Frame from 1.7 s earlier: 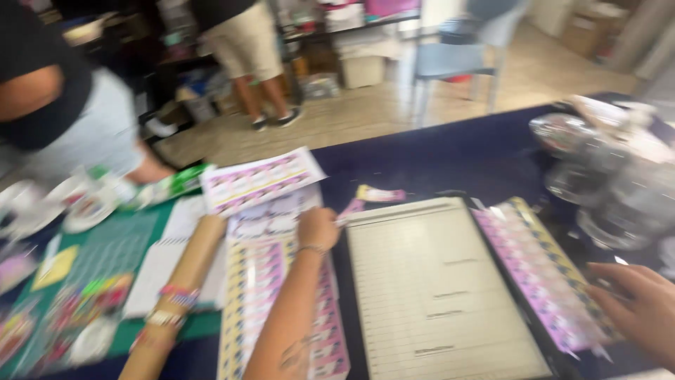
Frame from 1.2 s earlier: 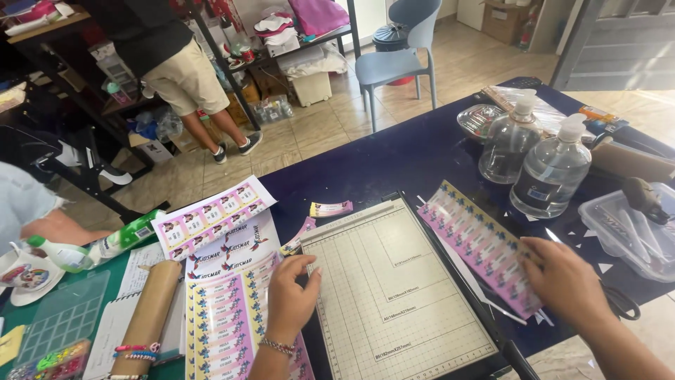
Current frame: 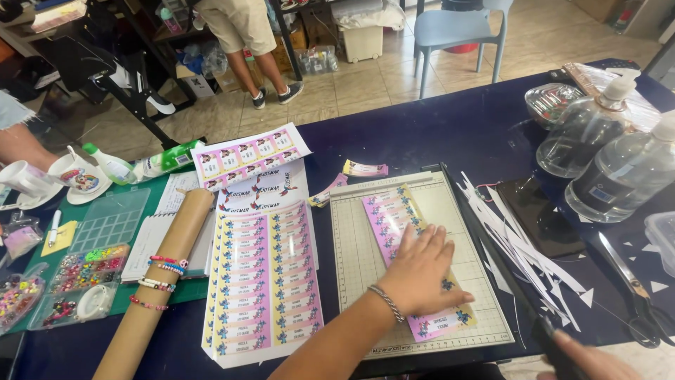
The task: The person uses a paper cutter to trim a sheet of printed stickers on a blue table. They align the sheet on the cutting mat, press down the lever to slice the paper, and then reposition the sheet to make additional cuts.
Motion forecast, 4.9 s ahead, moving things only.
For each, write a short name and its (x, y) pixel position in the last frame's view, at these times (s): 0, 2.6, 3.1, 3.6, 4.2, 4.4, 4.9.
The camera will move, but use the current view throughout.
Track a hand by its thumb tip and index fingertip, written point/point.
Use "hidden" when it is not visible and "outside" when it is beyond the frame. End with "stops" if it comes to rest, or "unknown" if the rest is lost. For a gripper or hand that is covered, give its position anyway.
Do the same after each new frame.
pink and yellow sticker strip: (416, 262) (433, 240) (435, 240) (443, 240) (447, 243) stops
black paper cutter lever: (508, 277) hidden hidden (549, 259) stops
left hand: (478, 297)/(455, 241) (477, 253)/(450, 196) (478, 253)/(449, 196) (482, 256)/(456, 204) (492, 279)/(460, 217) stops

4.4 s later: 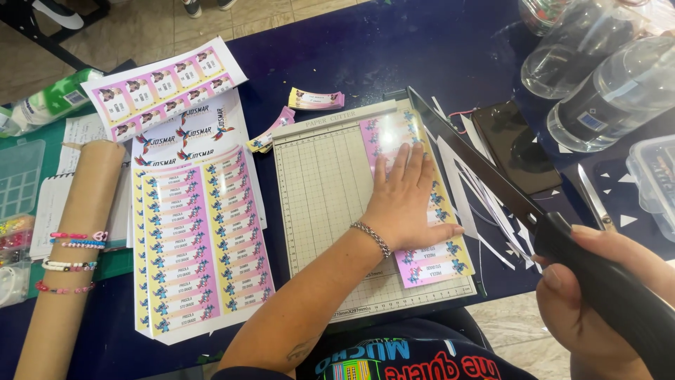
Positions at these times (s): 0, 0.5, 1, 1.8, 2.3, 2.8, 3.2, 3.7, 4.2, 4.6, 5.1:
pink and yellow sticker strip: (413, 198) (414, 199) (415, 198) (413, 198) (415, 203) (380, 222) (361, 213) (342, 223) (342, 223) (365, 207) (373, 202)
black paper cutter lever: (538, 222) (538, 220) (537, 220) (498, 240) (481, 248) (536, 184) (547, 165) (565, 138) (549, 144) (528, 182) (487, 224)
left hand: (465, 230)/(430, 156) (465, 230)/(431, 156) (466, 251)/(432, 157) (464, 259)/(431, 155) (465, 261)/(431, 157) (420, 226)/(370, 193) (434, 243)/(420, 201) (431, 101)/(446, 96) (476, 197)/(510, 163) (425, 220)/(439, 195) (446, 216)/(433, 174)
right hand: (555, 266)/(583, 230) (555, 266)/(584, 229) (557, 262)/(588, 227) (517, 312)/(534, 289) (495, 310)/(510, 298) (571, 223)/(618, 180) (591, 190)/(595, 207) (607, 193)/(594, 191) (599, 176)/(580, 211) (564, 220)/(593, 180) (532, 296)/(526, 304)

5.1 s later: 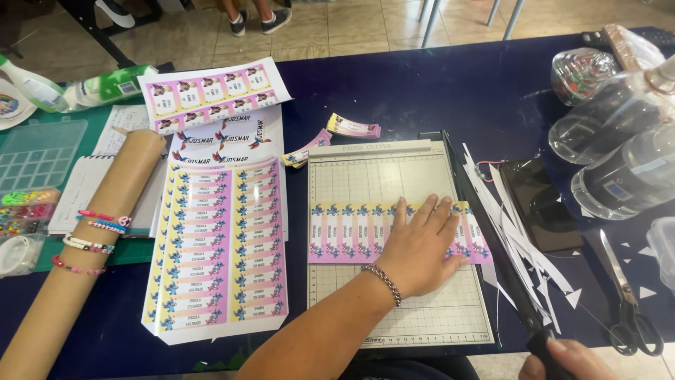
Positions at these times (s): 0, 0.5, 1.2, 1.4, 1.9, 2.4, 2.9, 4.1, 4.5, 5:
black paper cutter lever: (504, 272) (493, 265) (491, 264) (491, 264) (491, 263) (491, 264) (486, 264) (502, 273) stops
left hand: (467, 258)/(457, 215) (468, 252)/(456, 212) (468, 253)/(456, 211) (468, 252)/(456, 212) (468, 252)/(455, 211) (468, 251)/(456, 211) (467, 252)/(455, 212) (465, 243)/(461, 211) stops
right hand: (545, 353)/(539, 361) (519, 356)/(529, 348) (514, 354)/(524, 357) (513, 354)/(522, 360) (512, 354)/(521, 361) (511, 355)/(523, 353) (504, 356)/(514, 356) (517, 354)/(542, 344) (514, 355)/(537, 344) (513, 353)/(537, 347)

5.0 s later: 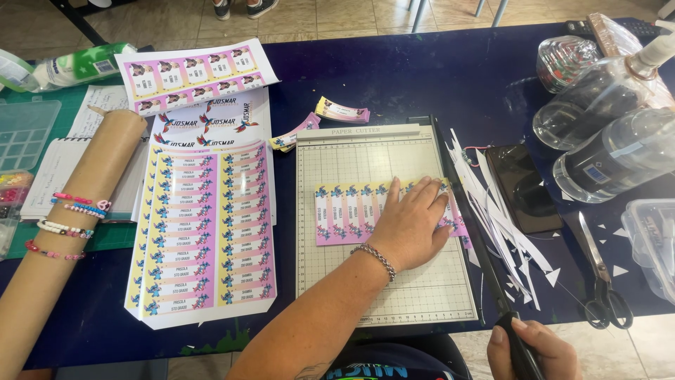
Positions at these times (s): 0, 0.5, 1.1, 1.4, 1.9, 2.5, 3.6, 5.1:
black paper cutter lever: (484, 254) (483, 254) (482, 254) (467, 257) (493, 254) (489, 255) (484, 254) (498, 257)
left hand: (451, 227)/(448, 198) (450, 227)/(447, 197) (450, 227)/(447, 197) (453, 229)/(448, 198) (436, 222)/(438, 199) (452, 223)/(448, 193) (452, 223)/(448, 194) (440, 219)/(437, 193)
right hand: (497, 331)/(519, 324) (495, 331)/(519, 326) (494, 333)/(517, 326) (477, 335)/(499, 332) (513, 320)/(538, 316) (502, 326)/(528, 323) (497, 328)/(523, 326) (517, 318)/(543, 313)

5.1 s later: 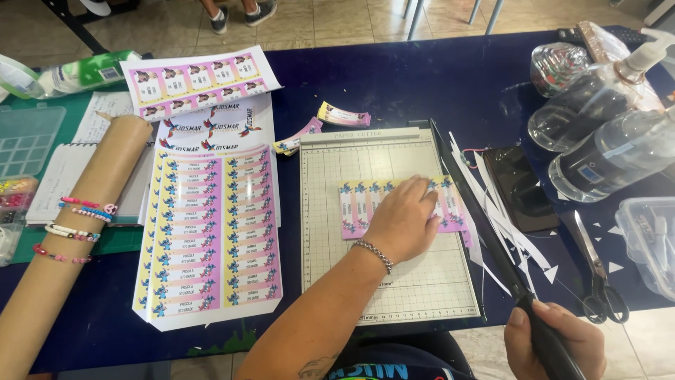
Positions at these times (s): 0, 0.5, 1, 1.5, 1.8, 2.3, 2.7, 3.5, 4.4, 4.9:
pink and yellow sticker strip: (402, 207) (408, 206) (408, 206) (407, 206) (407, 206) (405, 206) (402, 206) (415, 204) stops
black paper cutter lever: (498, 253) (490, 251) (485, 250) (484, 251) (484, 251) (482, 252) (480, 256) (491, 253) (486, 252) (484, 252)
right hand: (517, 312)/(542, 307) (506, 319)/(533, 317) (500, 323)/(526, 318) (497, 322)/(524, 320) (497, 323)/(523, 321) (494, 325)/(521, 322) (492, 325)/(514, 322) (503, 319)/(529, 314) (496, 321)/(521, 318) (497, 322)/(521, 318)

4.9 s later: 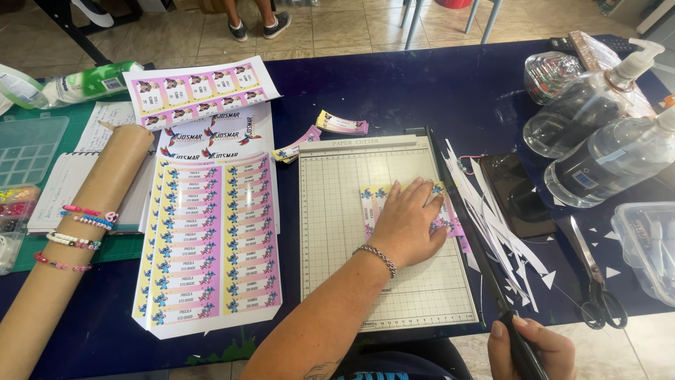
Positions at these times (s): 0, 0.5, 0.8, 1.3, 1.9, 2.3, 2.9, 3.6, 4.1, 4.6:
pink and yellow sticker strip: (411, 211) (408, 211) (411, 211) (419, 211) (419, 210) (419, 210) (419, 210) (416, 211) (420, 208) (427, 207)
right hand: (495, 328)/(519, 324) (483, 332)/(506, 328) (512, 316)/(536, 312) (503, 325)/(528, 321) (496, 327)/(522, 324) (497, 325)/(523, 323) (496, 324)/(522, 324) (484, 329)/(506, 330) (507, 319)/(532, 317) (501, 324)/(527, 322)

